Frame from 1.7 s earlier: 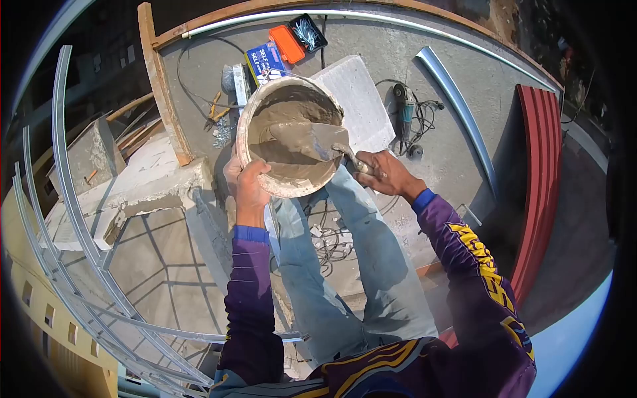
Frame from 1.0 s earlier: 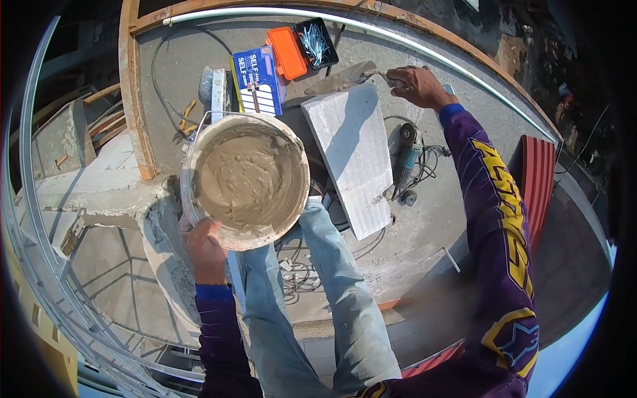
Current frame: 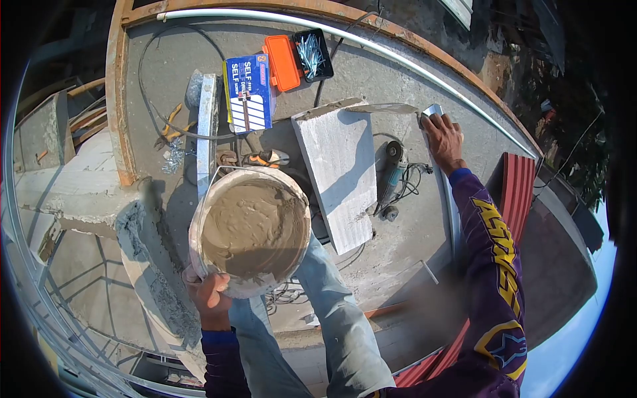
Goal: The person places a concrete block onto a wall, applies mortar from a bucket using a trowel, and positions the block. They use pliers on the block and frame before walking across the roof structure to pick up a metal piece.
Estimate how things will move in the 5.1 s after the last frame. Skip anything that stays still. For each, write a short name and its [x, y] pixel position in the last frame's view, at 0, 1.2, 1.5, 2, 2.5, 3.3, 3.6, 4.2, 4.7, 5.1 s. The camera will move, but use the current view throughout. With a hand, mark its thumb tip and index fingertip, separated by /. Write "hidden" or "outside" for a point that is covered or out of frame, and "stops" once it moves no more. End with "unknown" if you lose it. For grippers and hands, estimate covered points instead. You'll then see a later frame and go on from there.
mortar bucket: [251, 231] [417, 152] [425, 124] [397, 107] stops
trowel with wooden handle: [400, 108] [422, 181] [431, 146] [418, 139] stops
light grey concrete block: [338, 176] [338, 176] [338, 176] [338, 176] [330, 168] [267, 335] [109, 343] [82, 291] [81, 271] [81, 269]
left hand: [223, 278]/[216, 271] [393, 160]/[394, 153] [417, 125]/[412, 123] [318, 184]/[302, 175] [345, 174]/[312, 164] [278, 303]/[272, 291] [236, 330]/[251, 312] [150, 299]/[150, 276] [145, 275]/[144, 250] [142, 274]/[142, 250]
right hand: [429, 130]/[423, 120] [442, 223]/[432, 208] [413, 159]/[410, 156] [342, 191]/[371, 176] [332, 200]/[363, 191] [338, 346]/[371, 312] [161, 365]/[102, 336] [83, 302]/[59, 279] [81, 286]/[59, 266] [80, 280]/[58, 260]

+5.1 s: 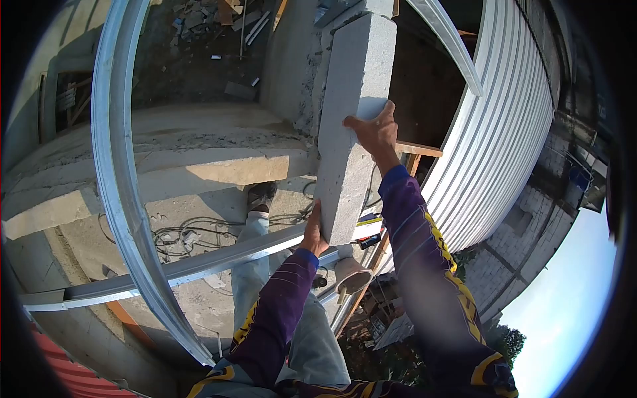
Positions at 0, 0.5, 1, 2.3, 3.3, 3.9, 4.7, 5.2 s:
light grey concrete block: [351, 127] [351, 126] [351, 129] [386, 123] [366, 138] [350, 136] [285, 122] [307, 136]
left hand: [317, 201]/[332, 201] [317, 199]/[332, 200] [317, 199]/[330, 201] [387, 83]/[360, 42] [377, 76]/[350, 41] [375, 77]/[343, 46] [366, 56]/[350, 48] [378, 71]/[359, 60]
right hand: [349, 121]/[383, 107] [346, 121]/[380, 105] [345, 118]/[379, 105] [336, 218]/[369, 181] [353, 223]/[329, 208] [350, 233]/[337, 231] [292, 248]/[292, 246] [348, 200]/[354, 195]

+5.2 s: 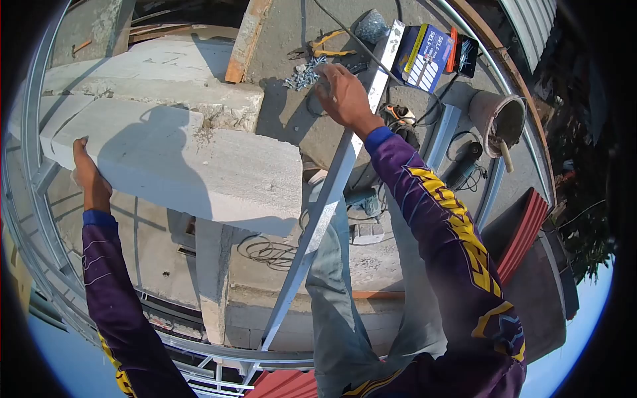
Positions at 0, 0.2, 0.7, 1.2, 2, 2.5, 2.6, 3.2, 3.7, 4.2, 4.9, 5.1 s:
light grey concrete block: [181, 164] [190, 168] [194, 168] [149, 161] [184, 159] [170, 154] [169, 152] [146, 166] [130, 173] [113, 178] [141, 168] [134, 170]
long steel pincer pliers: hidden hidden hidden hidden [335, 95] [344, 74] [323, 59] hidden hidden [30, 184] [53, 157] [49, 170]
left hand: [82, 136]/[90, 142] [83, 137]/[93, 141] [85, 137]/[96, 137] [82, 136]/[85, 163] [84, 135]/[90, 154] [87, 134]/[89, 158] [85, 135]/[90, 159] [81, 138]/[77, 173] [79, 143]/[76, 177] [78, 148]/[76, 176] [87, 134]/[88, 160] [82, 133]/[77, 167]
right hand: [324, 85]/[324, 69] [327, 58]/[316, 41] [331, 88]/[326, 84] [347, 92]/[346, 85] [342, 96]/[335, 79] [370, 97]/[380, 90] [362, 99]/[369, 86] unknown

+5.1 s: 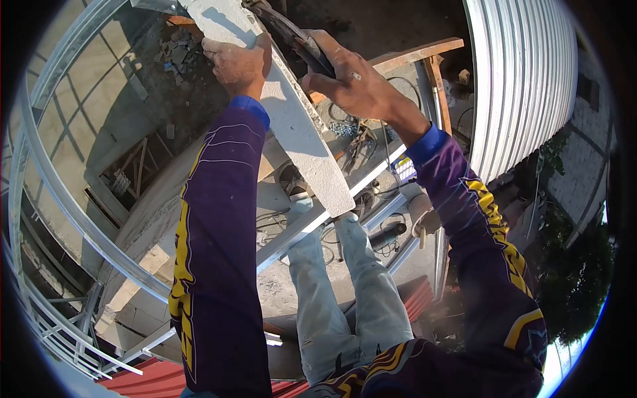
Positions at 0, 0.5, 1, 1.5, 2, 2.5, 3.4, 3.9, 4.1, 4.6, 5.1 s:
light grey concrete block: [283, 107] [285, 104] [284, 105] [278, 101] [273, 97] [266, 92] [268, 91] [272, 93] [276, 93] [275, 94] [280, 96]
long steel pincer pliers: [291, 36] [268, 215] [281, 193] [309, 190] outside [230, 9] [227, 20] [233, 22] [238, 21] [246, 19] [356, 50]
right hand: [309, 77]/[306, 44] [270, 233]/[272, 226] [282, 204]/[283, 204] [331, 226]/[320, 197] [270, 22]/outside [271, 15]/outside [282, 14]/[269, 2] [289, 21]/[279, 11] [292, 17]/[281, 5] [297, 19]/[282, 4] [342, 79]/[351, 78]

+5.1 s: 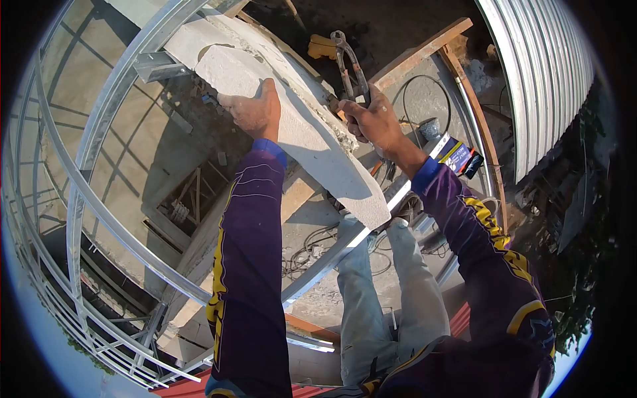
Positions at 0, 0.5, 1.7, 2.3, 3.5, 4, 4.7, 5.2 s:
light grey concrete block: [299, 129] [297, 131] [296, 132] [293, 133] [301, 137] [302, 139] [310, 148] [318, 151]
long steel pincer pliers: [351, 73] [357, 166] [265, 76] [240, 62] [247, 63] [254, 71] [266, 74] [294, 97]
right hand: [345, 105]/[354, 101] [368, 207]/[371, 198] [305, 108]/[310, 81] [276, 65]/[277, 52] [280, 67]/[285, 53] [290, 74]/[286, 60] [289, 75]/[292, 62] [338, 115]/[342, 101]

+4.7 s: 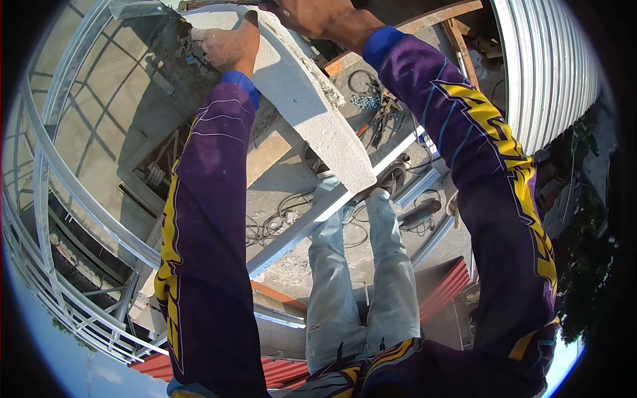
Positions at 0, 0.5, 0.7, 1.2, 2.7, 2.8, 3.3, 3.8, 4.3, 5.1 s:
light grey concrete block: [291, 95] [302, 101] [294, 93] [311, 101] [313, 101] [311, 101] [274, 107] stops
long steel pincer pliers: [249, 4] [277, 23] [369, 75] [426, 199] [372, 213] [381, 208] [454, 267] [491, 305] [373, 280] [323, 305]
left hand: [256, 12]/[205, 32] [258, 14]/[204, 33] [256, 11]/[204, 30] [282, 29]/[204, 55] [304, 65]/[242, 60] [300, 66]/[238, 61] [304, 241]/[303, 238] [346, 295]/[349, 292] [296, 312]/[289, 307] [344, 319]/[342, 318]
right hand: [275, 6]/outside [328, 48]/[334, 36] [384, 112]/[392, 105] [425, 220]/[423, 227] [373, 213]/[370, 219] [379, 216]/[375, 222] [442, 273]/[444, 277] [479, 310]/[484, 315] [403, 294]/[407, 288] [346, 309]/[348, 305]

